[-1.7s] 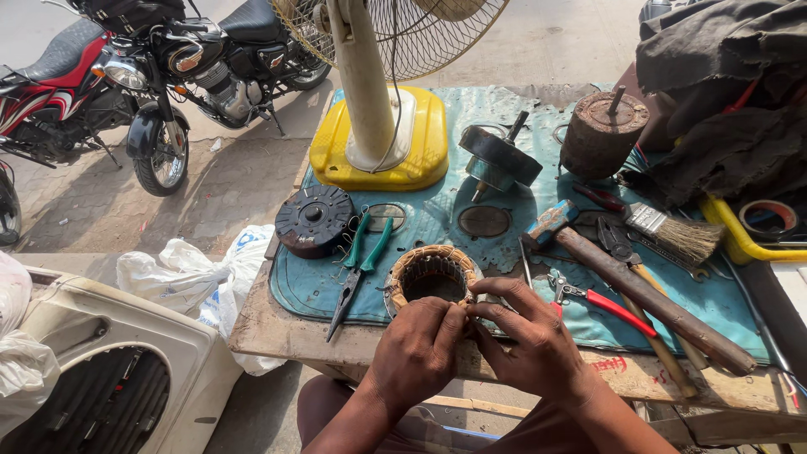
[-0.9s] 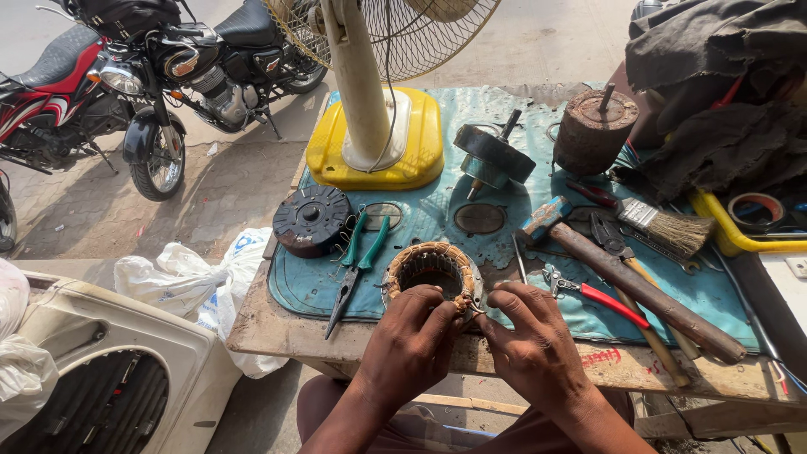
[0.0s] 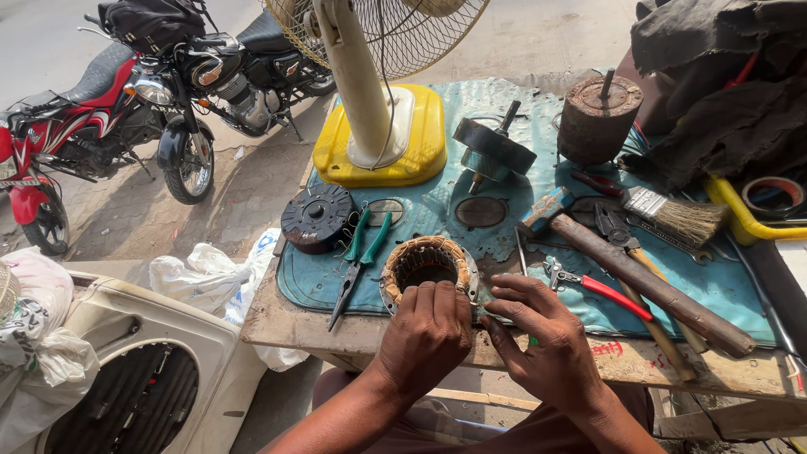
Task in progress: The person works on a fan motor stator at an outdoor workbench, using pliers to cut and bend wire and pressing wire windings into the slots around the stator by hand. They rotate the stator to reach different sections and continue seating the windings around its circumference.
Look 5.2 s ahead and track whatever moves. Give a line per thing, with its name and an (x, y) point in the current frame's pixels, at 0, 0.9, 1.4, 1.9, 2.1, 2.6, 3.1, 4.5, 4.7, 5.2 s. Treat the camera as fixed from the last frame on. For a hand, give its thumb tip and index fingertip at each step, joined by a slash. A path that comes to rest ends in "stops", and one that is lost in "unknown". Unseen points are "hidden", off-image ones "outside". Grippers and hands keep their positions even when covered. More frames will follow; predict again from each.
round motor stator with copper windings: (429, 275) (430, 272) (428, 267) (404, 253) (389, 251) (367, 252) (370, 251) (401, 257) stops
left hand: (453, 310)/(445, 300) (446, 309)/(432, 303) (421, 262)/(413, 265) (398, 272)/(413, 251) (378, 286)/(395, 243) (364, 298)/(351, 240) (388, 271)/(388, 274) (429, 282)/(434, 274) (433, 282)/(441, 276) (420, 290)/(431, 280)
right hand: (487, 326)/(487, 308) (500, 331)/(503, 310) (450, 320)/(446, 277) (441, 290)/(426, 267) (433, 282)/(415, 263) (409, 274)/(396, 251) (433, 224)/(422, 215) (515, 311)/(511, 303) (514, 310)/(511, 303) (521, 313)/(517, 305)

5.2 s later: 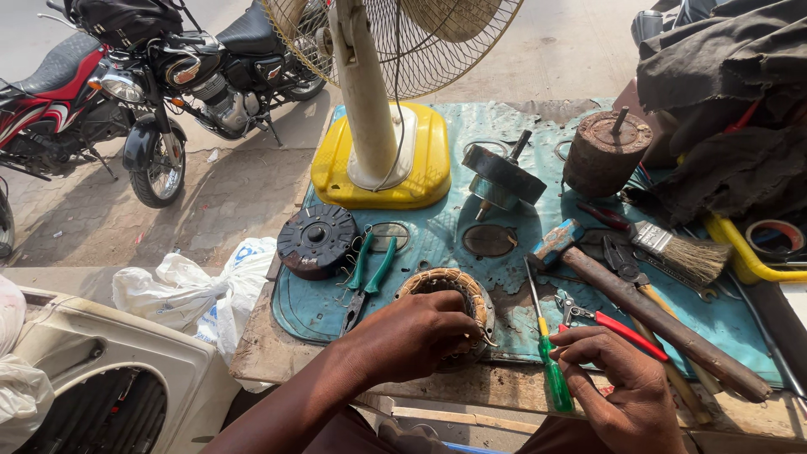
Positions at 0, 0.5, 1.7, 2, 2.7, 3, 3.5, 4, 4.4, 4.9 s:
round motor stator with copper windings: (444, 310) (442, 308) (441, 316) (442, 318) (427, 314) (416, 312) (407, 305) (410, 305) (407, 308) (419, 312)
left hand: (466, 349)/(477, 338) (473, 339)/(484, 327) (462, 355)/(475, 334) (453, 355)/(459, 336) (439, 372)/(443, 342) (429, 371)/(431, 340) (427, 360)/(423, 334) (423, 357)/(419, 330) (433, 358)/(426, 334) (440, 366)/(445, 356)
right hand: (567, 371)/(564, 363) (561, 367)/(560, 355) (566, 386)/(565, 378) (565, 386)/(564, 378) (465, 356)/(459, 338) (458, 352)/(455, 341) (450, 342)/(465, 330) (463, 348)/(463, 335) (475, 372)/(475, 361) (487, 360)/(491, 350)

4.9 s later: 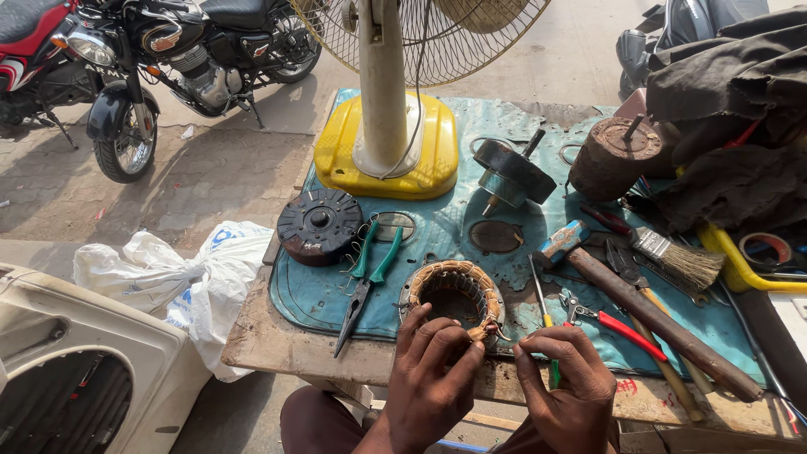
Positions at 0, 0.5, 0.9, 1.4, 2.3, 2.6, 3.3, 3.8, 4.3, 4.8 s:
round motor stator with copper windings: (453, 301) (454, 294) (456, 279) (451, 272) (446, 276) (447, 280) (448, 303) (454, 301) stops
left hand: (473, 357)/(480, 347) (470, 333)/(466, 305) (457, 271)/(456, 269) (451, 266)/(448, 262) (440, 282)/(439, 264) (443, 286)/(440, 265) (458, 360)/(455, 340) (468, 355)/(465, 335) (462, 357)/(467, 340) (461, 352)/(469, 338)
right hand: (516, 353)/(523, 343) (497, 324)/(491, 302) (488, 279)/(481, 257) (484, 286)/(480, 277) (465, 291)/(466, 278) (463, 294)/(474, 270) (473, 360)/(480, 345) (509, 353)/(508, 352) (487, 349)/(486, 347) (512, 353)/(502, 354)

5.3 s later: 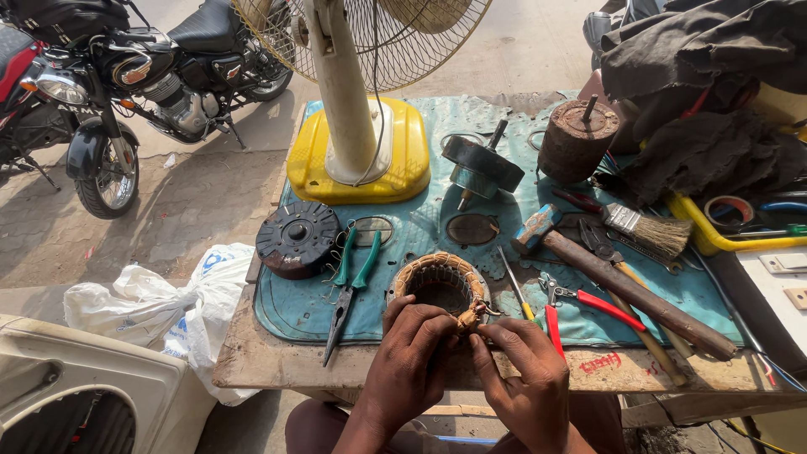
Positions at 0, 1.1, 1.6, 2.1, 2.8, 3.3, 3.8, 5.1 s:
round motor stator with copper windings: (440, 293) (431, 289) (453, 289) (459, 298) (468, 297) (460, 297) (462, 297) (445, 293)
left hand: (448, 344)/(454, 326) (458, 340)/(461, 313) (493, 344)/(482, 330) (500, 335)/(491, 329) (491, 342)/(493, 323) (510, 326)/(495, 313) (504, 317)/(491, 302) (473, 336)/(464, 323)
right hand: (479, 341)/(483, 326) (499, 337)/(500, 324) (524, 346)/(530, 335) (560, 355)/(568, 343) (535, 354)/(539, 339) (540, 337)/(542, 325) (549, 341)/(551, 331) (502, 333)/(496, 315)

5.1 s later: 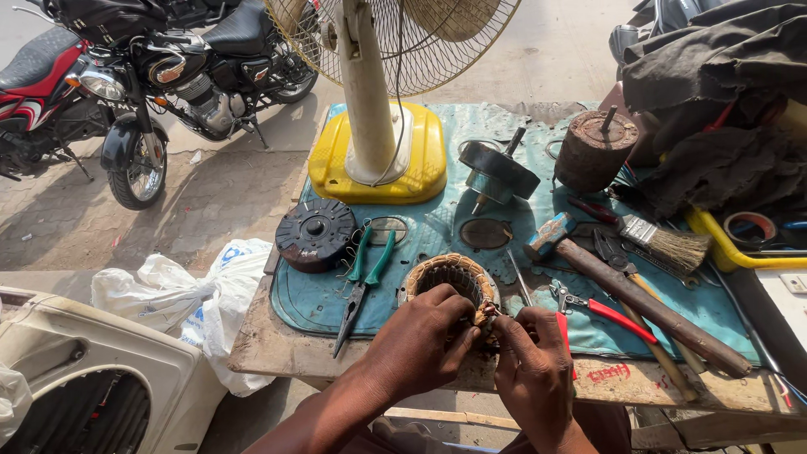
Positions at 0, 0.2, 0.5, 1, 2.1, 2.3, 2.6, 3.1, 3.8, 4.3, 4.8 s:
round motor stator with copper windings: (449, 293) (446, 292) (448, 291) (463, 292) (471, 296) (475, 293) (484, 285) (454, 283) (421, 279) stops
left hand: (474, 335)/(466, 322) (476, 330)/(464, 325) (469, 338)/(468, 325) (484, 326)/(477, 320) (512, 327)/(502, 317) (506, 323)/(501, 310) (487, 302)/(483, 290) (475, 346)/(462, 316) (443, 337)/(435, 312) stops
right hand: (504, 336)/(499, 317) (501, 343)/(498, 316) (500, 353)/(500, 317) (510, 348)/(516, 325) (590, 398)/(600, 378) (603, 395)/(615, 379) (609, 380)/(617, 366) (495, 328)/(505, 298) (448, 314)/(458, 296) (459, 318)/(468, 281) (483, 266)/(487, 254)

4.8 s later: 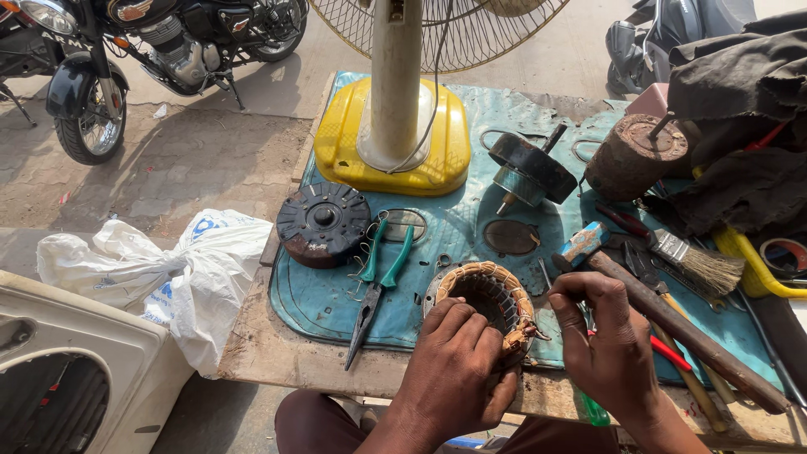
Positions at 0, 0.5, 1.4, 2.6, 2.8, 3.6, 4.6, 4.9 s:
left hand: (506, 374)/(490, 348) (510, 373)/(496, 346) (508, 373)/(494, 344) (506, 362)/(490, 348) (499, 367)/(489, 346) (503, 358)/(491, 334) (498, 365)/(492, 332) (468, 367)/(468, 336)
right hand: (556, 301)/(565, 290) (528, 351)/(533, 327) (526, 349)/(533, 323) (527, 339)/(512, 326) (532, 341)/(516, 304) (516, 326)/(502, 301) (514, 322)/(503, 302) (576, 306)/(563, 288)

